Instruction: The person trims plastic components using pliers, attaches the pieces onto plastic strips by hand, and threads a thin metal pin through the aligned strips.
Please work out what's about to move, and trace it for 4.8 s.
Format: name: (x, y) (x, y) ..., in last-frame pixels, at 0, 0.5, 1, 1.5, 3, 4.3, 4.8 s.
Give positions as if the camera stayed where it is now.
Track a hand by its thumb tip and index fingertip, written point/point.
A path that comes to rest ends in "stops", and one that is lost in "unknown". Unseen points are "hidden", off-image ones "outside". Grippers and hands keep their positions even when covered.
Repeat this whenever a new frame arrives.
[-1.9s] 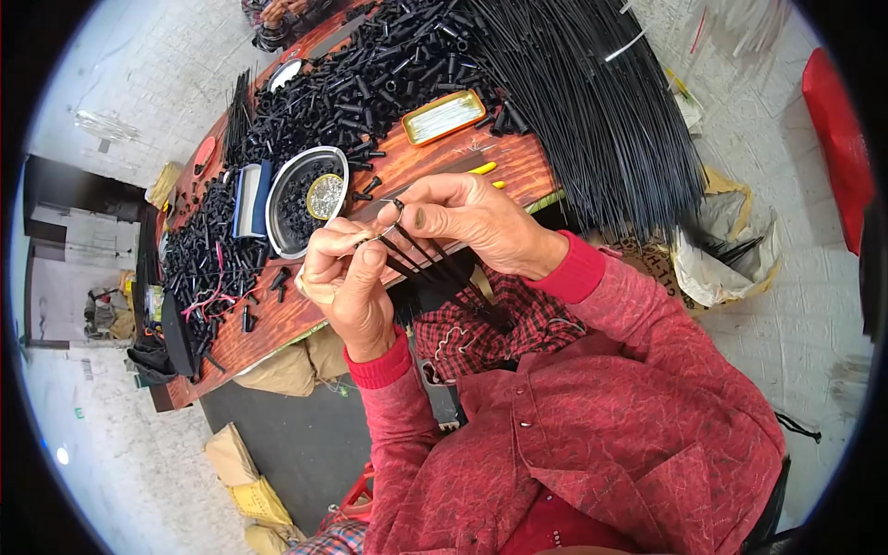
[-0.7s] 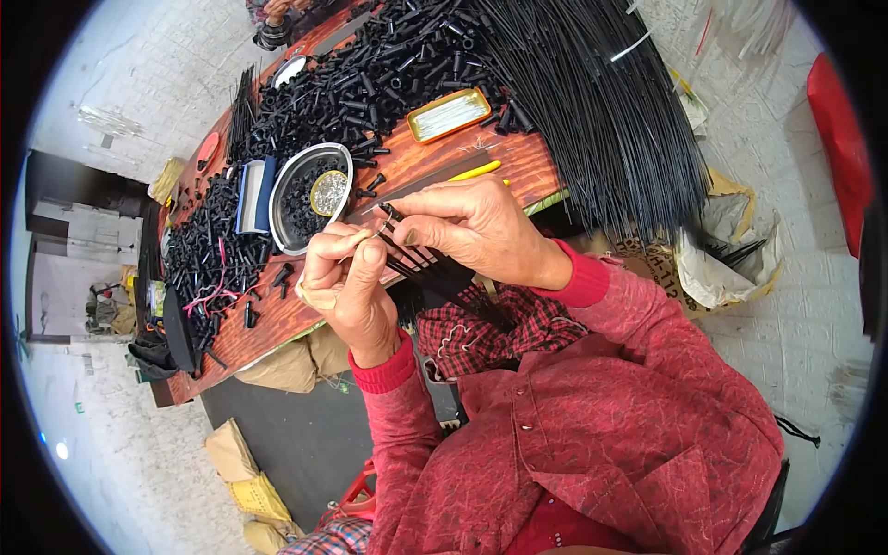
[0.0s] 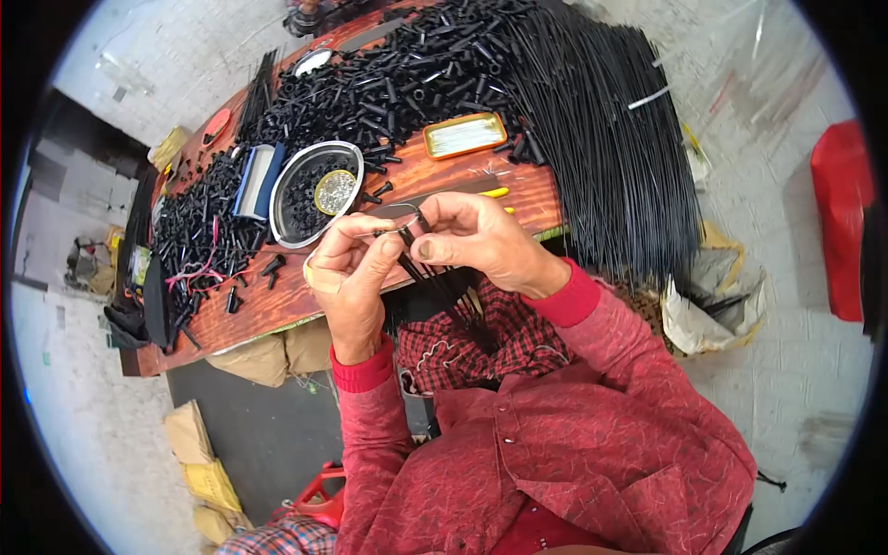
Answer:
bundle of black plastic strips: (444, 284) (413, 307) (410, 288) (404, 279) (411, 301) stops
thin metal wire: (409, 221) (395, 298) (401, 268) (403, 250) (373, 241) (356, 242) (358, 244)
left hand: (389, 236)/(378, 225) (393, 319)/(371, 318) (289, 239)/(291, 218) (299, 200)/(298, 191) (319, 251)/(332, 209) (319, 248)/(328, 219) (321, 246)/(326, 224)
right hand: (421, 248)/(407, 237) (404, 328)/(398, 313) (401, 294)/(400, 288) (403, 268)/(407, 265) (385, 267)/(382, 265) (368, 268)/(363, 264) (367, 271)/(359, 262)

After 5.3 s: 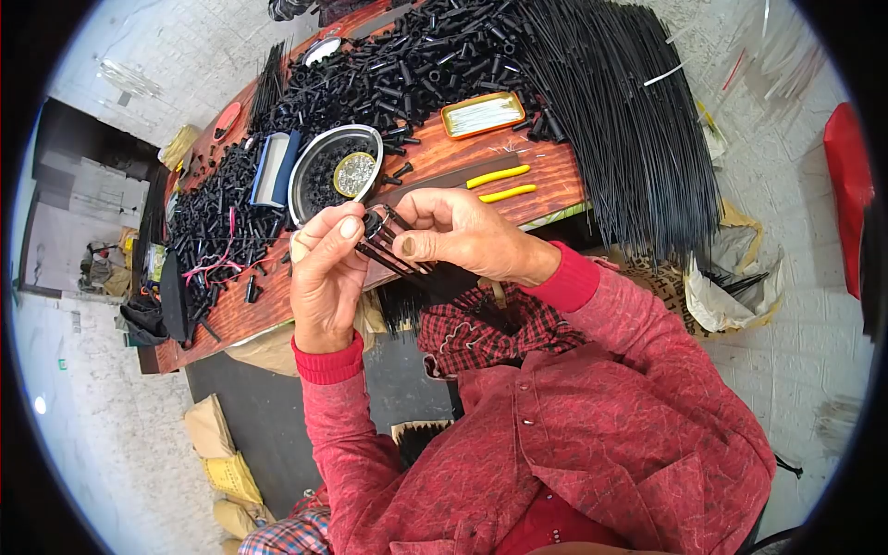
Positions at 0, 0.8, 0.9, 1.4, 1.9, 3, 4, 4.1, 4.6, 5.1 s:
bundle of black plastic strips: (436, 279) (440, 285) (443, 286) (449, 284) (448, 279) (450, 269) (472, 284) (470, 286) (458, 287) (464, 290)
thin metal wire: (382, 221) (385, 228) (388, 229) (396, 226) (400, 216) (406, 217) (433, 220) (434, 222) (422, 225) (431, 224)
round black plastic cap: (369, 222) (372, 235) (375, 235) (381, 231) (384, 226) (389, 230) (420, 243) (423, 245) (411, 251) (423, 250)
left hand: (340, 230)/(350, 205) (345, 246)/(344, 222) (348, 246)/(346, 224) (361, 261)/(358, 217) (386, 252)/(359, 208) (380, 253)/(369, 209) (429, 271)/(401, 228) (430, 281)/(405, 236) (419, 297)/(398, 241) (435, 296)/(408, 238)
right hand: (399, 245)/(384, 236) (399, 252)/(380, 246) (404, 255)/(383, 247) (410, 248)/(393, 245) (415, 241)/(401, 238) (420, 244)/(416, 244) (454, 258)/(439, 255) (454, 260)/(440, 257) (437, 259)/(428, 258) (454, 258)/(416, 249)

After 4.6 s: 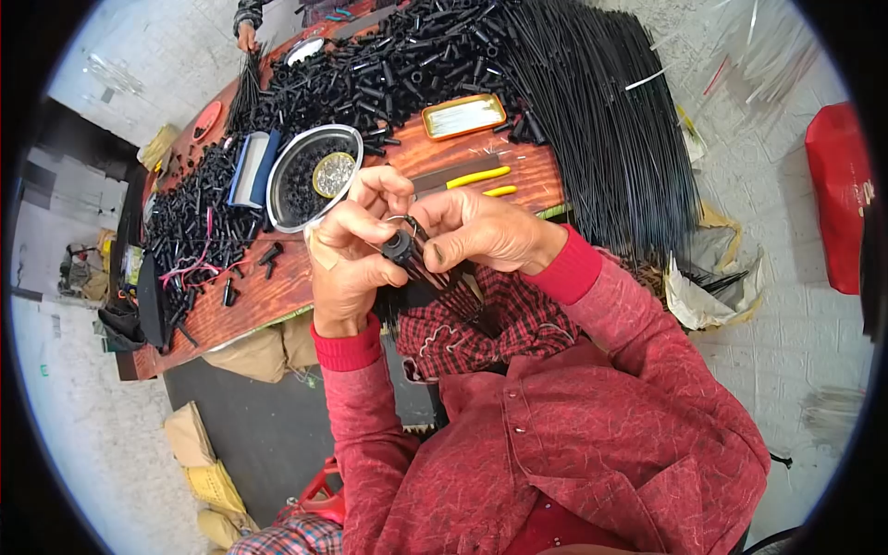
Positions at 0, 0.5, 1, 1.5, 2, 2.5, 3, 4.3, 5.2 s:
bundle of black plastic strips: (444, 284) (451, 287) (437, 284) (419, 273) (415, 277) (413, 283) (406, 292) (415, 286) (433, 288)
thin metal wire: (408, 221) (416, 221) (385, 220) (361, 206) hidden hidden hidden (343, 212) hidden
round black plastic cap: (397, 247) (409, 246) (366, 232) (346, 217) (338, 220) (333, 216) (319, 229) (333, 218) (351, 212)
left hand: (405, 294)/(383, 237) (421, 293)/(393, 234) (369, 247)/(352, 166) (359, 227)/(335, 191) (346, 231)/(321, 198) (343, 228)/(318, 191) (334, 240)/(312, 198) (348, 229)/(339, 181) (373, 209)/(359, 171)
right hand: (423, 255)/(412, 256) (439, 255)/(400, 246) (395, 260)/(385, 249) (375, 247)/(372, 231) (371, 246)/(381, 238) (357, 243)/(384, 239) (350, 257)/(380, 247) (377, 231)/(382, 287) (387, 246)/(390, 204)

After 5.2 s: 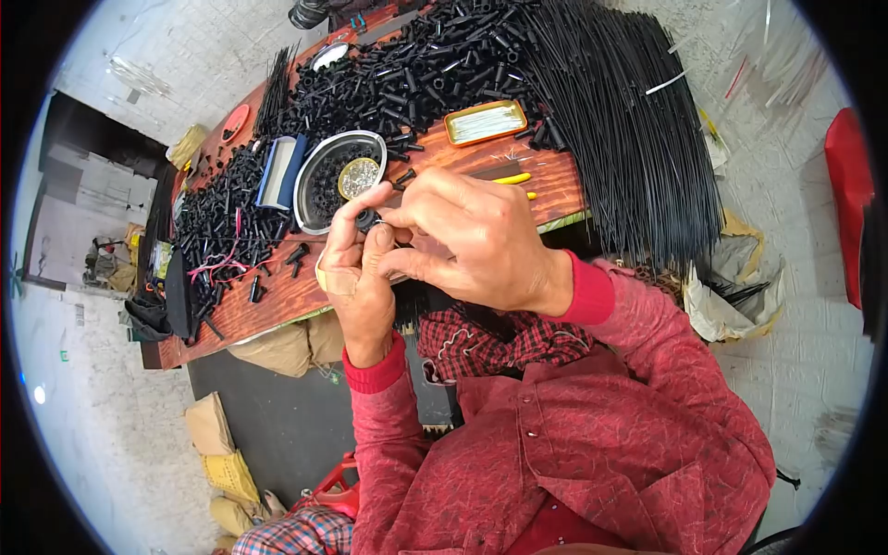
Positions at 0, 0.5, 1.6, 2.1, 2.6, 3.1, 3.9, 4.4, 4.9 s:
bundle of black plastic strips: (441, 294) (440, 275) (435, 285) (415, 306) (415, 298) (420, 300) (425, 300) (431, 290) (438, 292)
thin metal wire: hidden hidden hidden hidden (356, 243) (369, 244) (381, 243) hidden hidden
round black plastic cap: (366, 221) (375, 214) (347, 228) (336, 250) (340, 242) (351, 246) (359, 244) (364, 231) (369, 231)
yellow-handled pliers: (502, 186) hidden (478, 198) (480, 207) (433, 227) (438, 219) (454, 234) (455, 217) (463, 241)
left hand: (386, 219)/(374, 182) (395, 213)/(391, 196) (341, 238)/(366, 199) (331, 264)/(366, 241) (346, 251)/(364, 197) (361, 257)/(385, 213) (364, 255)/(381, 204) (367, 242)/(393, 205) (372, 241)/(395, 202)
right hand: (398, 255)/(400, 216) (411, 205)/(417, 200) (487, 197)/(493, 183) (502, 219)/(507, 203) (457, 253)/(472, 238) (465, 245)/(471, 225) (453, 239)/(513, 265) (479, 250)/(472, 212) (485, 192)/(497, 290)

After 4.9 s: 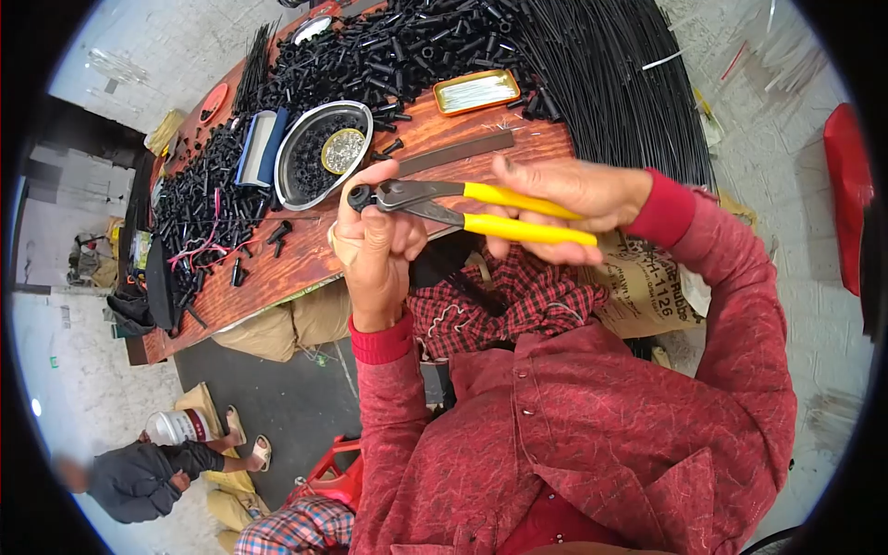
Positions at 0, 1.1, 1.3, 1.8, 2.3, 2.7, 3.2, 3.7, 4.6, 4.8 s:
bundle of black plastic strips: (438, 264) (436, 256) (438, 258) (436, 257) (435, 262) (438, 257) (437, 260) (428, 261) (416, 261) (413, 261)
round black plastic cap: (361, 197) (362, 189) (367, 190) (359, 191) (357, 196) (359, 191) (354, 195) (349, 197) (307, 212) (298, 215)
yellow-handled pliers: (466, 207) (464, 165) (475, 185) (467, 189) (463, 177) (462, 179) (455, 186) (450, 195) (333, 189) (454, 77)
left hand: (364, 208)/(389, 166) (366, 202)/(387, 148) (367, 204)/(391, 146) (334, 206)/(377, 143) (332, 214)/(387, 155) (340, 209)/(386, 152) (340, 212)/(381, 160) (336, 211)/(375, 158) (336, 203)/(350, 191) (293, 232)/(325, 184)
right hand: (494, 152)/(502, 261) (505, 196)/(487, 131) (502, 202)/(487, 187) (497, 207)/(494, 213) (502, 193)/(490, 199) (499, 192)/(478, 193) (490, 198)/(485, 212) (474, 204)/(467, 226) (363, 209)/(353, 225) (459, 111)/(452, 122)

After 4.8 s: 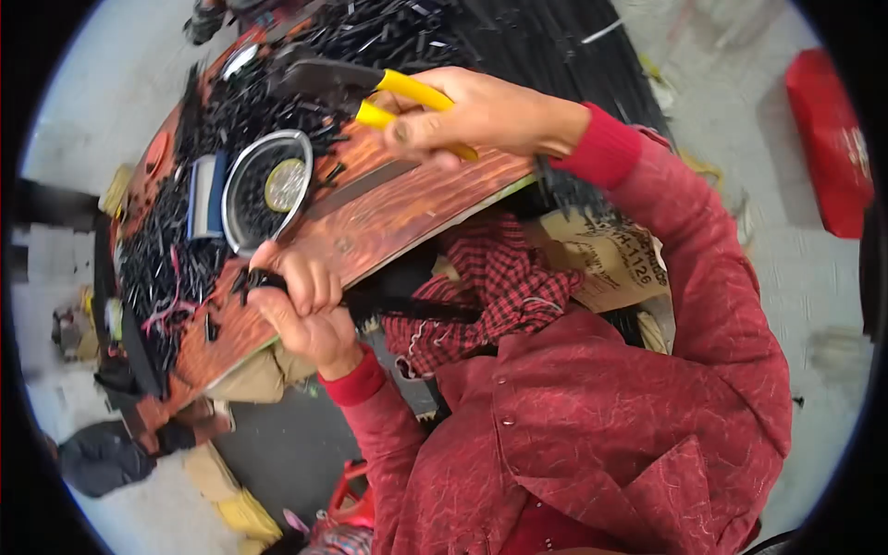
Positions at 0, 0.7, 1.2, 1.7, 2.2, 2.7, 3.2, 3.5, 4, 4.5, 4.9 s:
bundle of black plastic strips: (372, 302) (353, 274) (325, 278) (296, 287) (275, 296) (266, 321) (286, 344) (306, 329) (346, 311) (419, 337) (395, 295)
round black plastic cap: (246, 280) (257, 254) (250, 275) (242, 279) (230, 278) (230, 277) (227, 277) (238, 261) (274, 228) (320, 219) hidden
yellow-handled pliers: (375, 100) (378, 106) (371, 125) (259, 174) (267, 191) (270, 199) (268, 191) (276, 172) (307, 234) (397, 258) (387, 200)
left hand: (245, 299)/(265, 241) (246, 275)/(269, 225) (240, 297)/(262, 250) (233, 302)/(260, 253) (228, 298)/(244, 251) (220, 291)/(244, 245) (216, 290)/(243, 249) (231, 272)/(254, 238) (284, 217)/(298, 209) (352, 211)/(364, 217) (342, 220)/(349, 224)
right hand: (385, 140)/(382, 148) (396, 106)/(385, 98) (389, 128)/(366, 119) (278, 169)/(268, 165) (282, 176)/(278, 177) (276, 186)/(268, 185) (274, 182)/(265, 181) (278, 175)/(275, 171) (305, 219)/(284, 215) (381, 234)/(378, 196) (379, 227)/(369, 187)

